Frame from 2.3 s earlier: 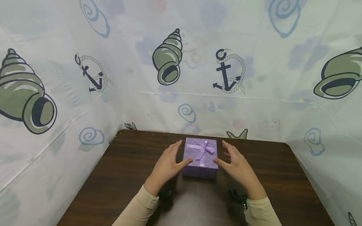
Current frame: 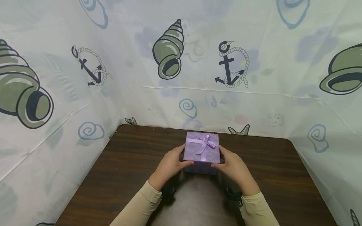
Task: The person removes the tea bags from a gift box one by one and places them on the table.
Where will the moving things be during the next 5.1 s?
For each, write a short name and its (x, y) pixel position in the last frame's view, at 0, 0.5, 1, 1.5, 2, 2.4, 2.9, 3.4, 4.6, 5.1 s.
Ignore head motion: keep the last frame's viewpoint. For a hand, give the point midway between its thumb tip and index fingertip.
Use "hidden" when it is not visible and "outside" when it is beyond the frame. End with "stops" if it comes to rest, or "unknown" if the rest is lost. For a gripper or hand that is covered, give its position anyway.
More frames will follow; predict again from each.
purple gift box lid with bow: (202, 148) (202, 145) (199, 142) (188, 143) (172, 146) (161, 148) (152, 149) (149, 153) stops
left hand: (185, 152) (185, 150) (181, 148) (171, 149) (154, 153) (143, 154) (134, 153) (132, 157) stops
right hand: (211, 154) (212, 152) (209, 151) (198, 152) (183, 156) (171, 159) (162, 161) (161, 165) (164, 161) (165, 160)

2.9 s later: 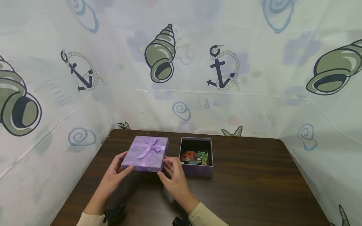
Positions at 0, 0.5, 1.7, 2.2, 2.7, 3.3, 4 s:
left hand: (127, 158) (125, 162) (126, 164) (126, 163) (126, 163) (121, 162) (121, 158)
right hand: (156, 165) (155, 169) (158, 165) (159, 164) (158, 165) (159, 165) (165, 162)

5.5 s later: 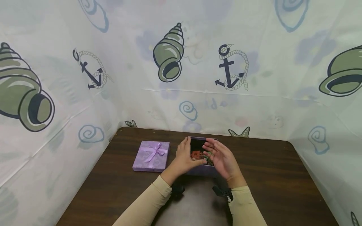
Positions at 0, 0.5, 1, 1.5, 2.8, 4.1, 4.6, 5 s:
orange tea bag: (196, 154) (196, 154) (196, 154) (196, 154) (196, 150) (208, 148) (225, 147) (237, 148)
right hand: (206, 140) (202, 142) (198, 145) (195, 147) (194, 150) (208, 144) (226, 144) (239, 147)

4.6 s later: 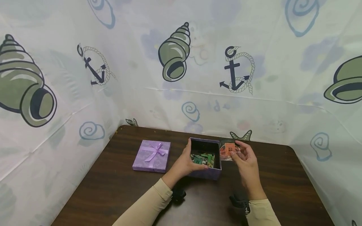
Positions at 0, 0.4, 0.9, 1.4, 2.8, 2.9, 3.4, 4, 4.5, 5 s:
orange tea bag: (228, 149) (240, 152) (240, 157) (236, 157) (233, 157) stops
right hand: (229, 146) (241, 150) (240, 155) (237, 155) (234, 158) (235, 157) (232, 151) (219, 144) (212, 136) (198, 138)

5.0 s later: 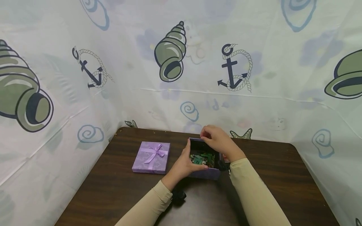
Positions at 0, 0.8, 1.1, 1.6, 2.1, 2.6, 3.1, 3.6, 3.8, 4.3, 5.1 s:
teal tea bag: (199, 160) (199, 160) (199, 160) (195, 159) (195, 158) (195, 158) (196, 153) (206, 148) (209, 148) (229, 141) (260, 152)
right hand: (196, 138) (190, 153) (191, 156) (193, 159) (194, 160) (193, 157) (195, 151) (204, 146) (208, 146) (232, 142) (261, 153)

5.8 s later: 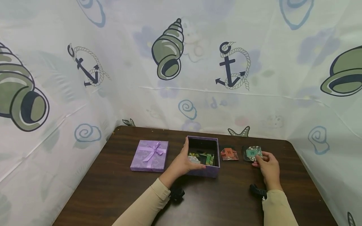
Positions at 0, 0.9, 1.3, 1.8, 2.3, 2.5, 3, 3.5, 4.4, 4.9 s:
right hand: (253, 153) (253, 153) (254, 153) (251, 151) (236, 144) (229, 141) (211, 136) (197, 137) (187, 153) (185, 154)

